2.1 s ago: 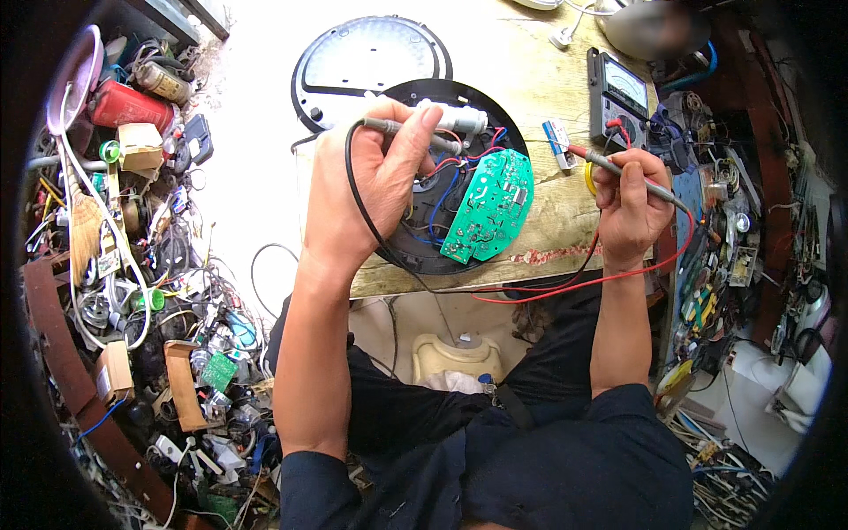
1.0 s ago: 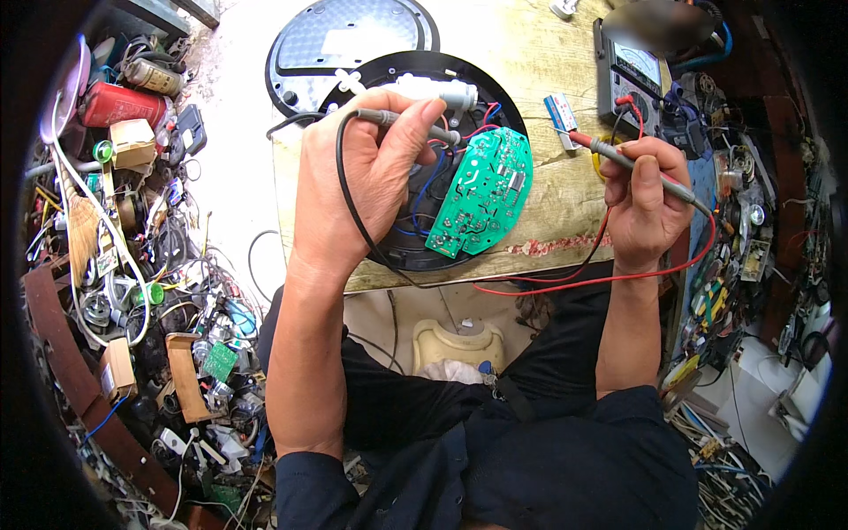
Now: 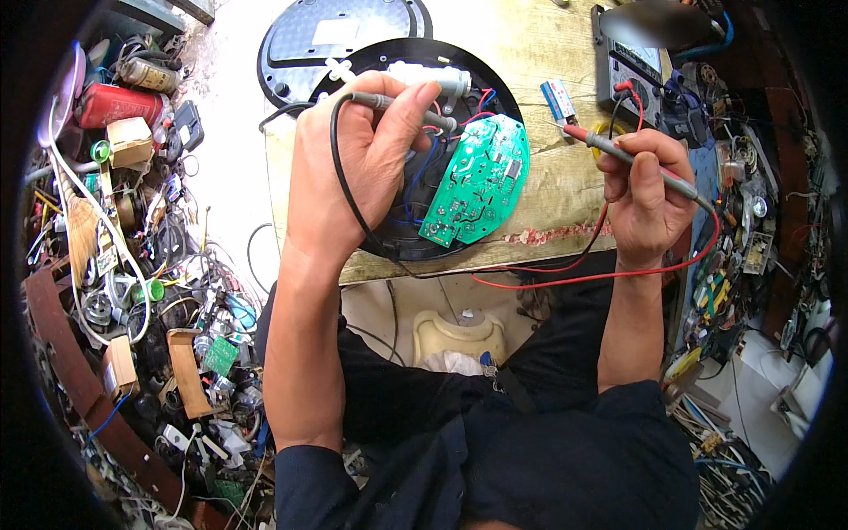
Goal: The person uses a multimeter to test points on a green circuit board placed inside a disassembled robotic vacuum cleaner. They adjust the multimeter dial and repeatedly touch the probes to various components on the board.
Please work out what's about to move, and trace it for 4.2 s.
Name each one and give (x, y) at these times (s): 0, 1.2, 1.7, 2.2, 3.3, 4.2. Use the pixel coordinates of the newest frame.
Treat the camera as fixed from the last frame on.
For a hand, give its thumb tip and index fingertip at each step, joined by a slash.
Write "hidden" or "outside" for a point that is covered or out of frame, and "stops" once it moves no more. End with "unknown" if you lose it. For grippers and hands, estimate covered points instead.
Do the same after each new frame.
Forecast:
grey multimeter probe with red tip and lead: (637, 163) (567, 163) stops
right hand: (641, 156)/(626, 138) (540, 161)/(549, 147) stops

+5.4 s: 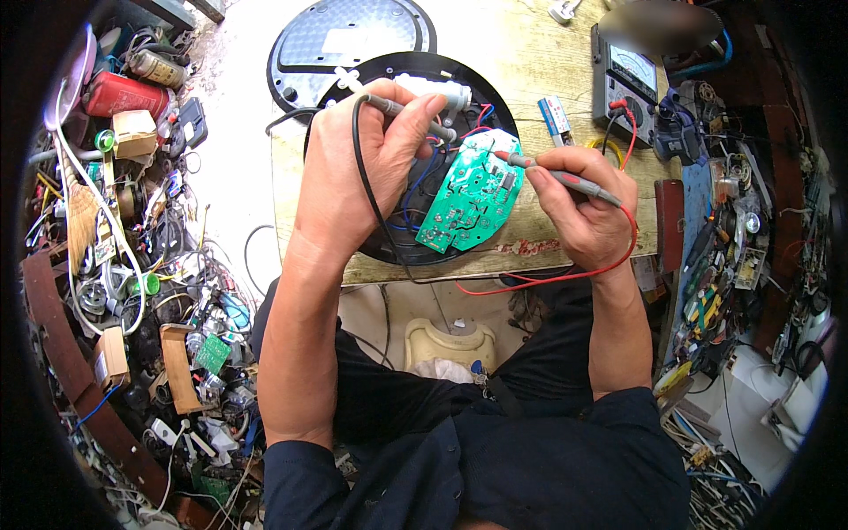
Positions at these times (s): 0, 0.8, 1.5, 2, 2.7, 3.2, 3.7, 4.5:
grey multimeter probe with red tip and lead: (558, 175) (553, 176) (549, 176) (580, 174) (596, 187) (562, 278) (545, 286) (562, 281)
left hand: (436, 100)/(420, 125) (438, 97)/(422, 122) (436, 102)/(422, 121) (435, 102)/(421, 121) (438, 101)/(423, 120) (447, 94)/(427, 113) stops
right hand: (533, 174)/(542, 162) (529, 176)/(537, 164) (525, 176)/(531, 166) (553, 168)/(562, 158) (576, 189)/(576, 166) (535, 278)/(539, 264) (516, 285)/(523, 273) (531, 279)/(538, 268)

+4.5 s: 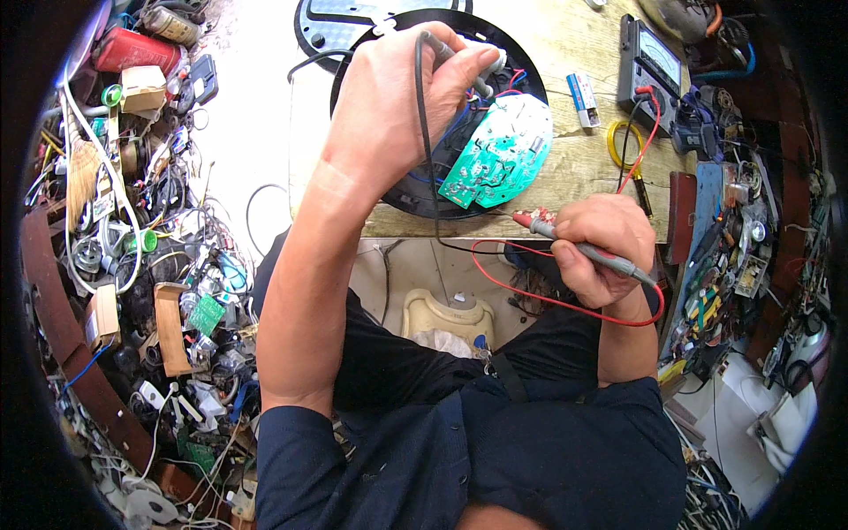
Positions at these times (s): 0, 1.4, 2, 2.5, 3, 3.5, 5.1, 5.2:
grey multimeter probe with red tip and lead: (586, 248) (566, 244) (559, 240) (558, 240) (553, 244) (553, 251) stops
right hand: (554, 243)/(563, 232) (538, 240)/(546, 226) (531, 237)/(540, 223) (529, 234)/(539, 227) (525, 237)/(535, 227) (523, 238)/(530, 228) (528, 242)/(535, 234) (528, 242)/(534, 234)

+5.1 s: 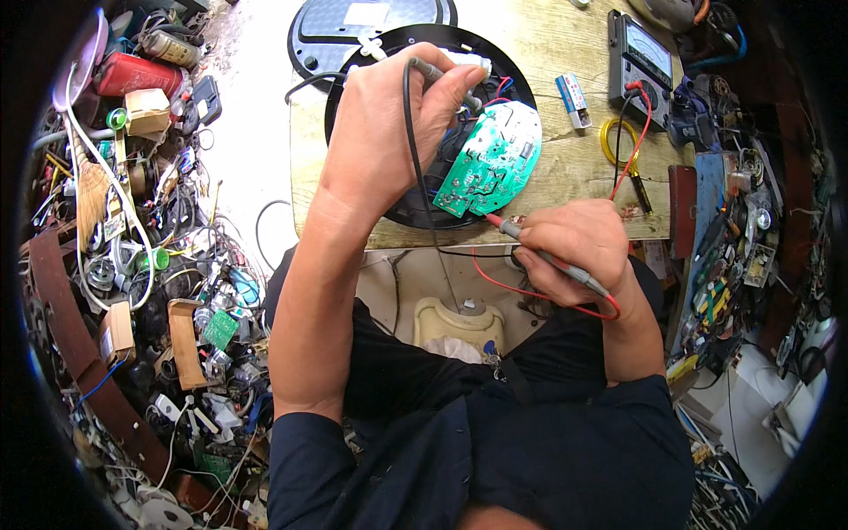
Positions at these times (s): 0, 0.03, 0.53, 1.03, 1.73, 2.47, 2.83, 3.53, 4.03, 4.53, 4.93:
right hand: (523, 246)/(528, 238) (523, 246)/(527, 238) (525, 246)/(526, 238) (524, 247)/(529, 238) (525, 246)/(527, 237) (527, 243)/(529, 236) (527, 242)/(530, 237) (526, 243)/(528, 238) (528, 252)/(530, 243) (526, 268)/(524, 252) (527, 269)/(524, 253)

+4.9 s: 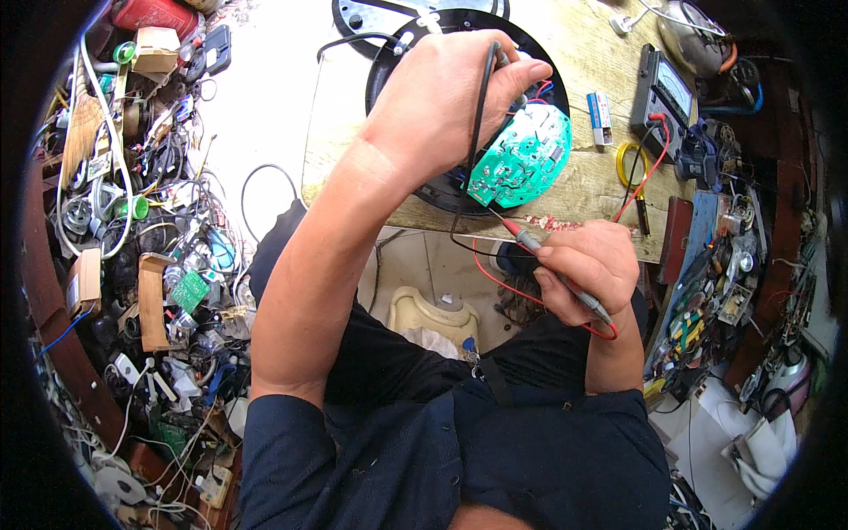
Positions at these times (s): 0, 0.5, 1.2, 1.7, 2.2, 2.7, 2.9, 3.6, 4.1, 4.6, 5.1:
grey multimeter probe with red tip and lead: (558, 269) (557, 269) (558, 267) (550, 263) (546, 266) (543, 266) (548, 266) (560, 247) (555, 259) (541, 252) (539, 253)
left hand: (539, 69)/(514, 72) (549, 57)/(511, 74) (539, 59)/(506, 71) (542, 58)/(506, 71) (532, 59)/(502, 74) (522, 61)/(501, 75) (536, 61)/(502, 77) (537, 64)/(504, 77) (534, 61)/(501, 77) (529, 63)/(501, 74) (528, 66)/(501, 76)
right hand: (541, 268)/(545, 251) (541, 268)/(547, 252) (541, 266)/(547, 249) (535, 256)/(537, 249) (525, 256)/(533, 250) (524, 258)/(529, 249) (531, 261)/(534, 250) (540, 252)/(556, 229) (531, 251)/(546, 242) (522, 245)/(531, 232) (520, 247)/(529, 234)

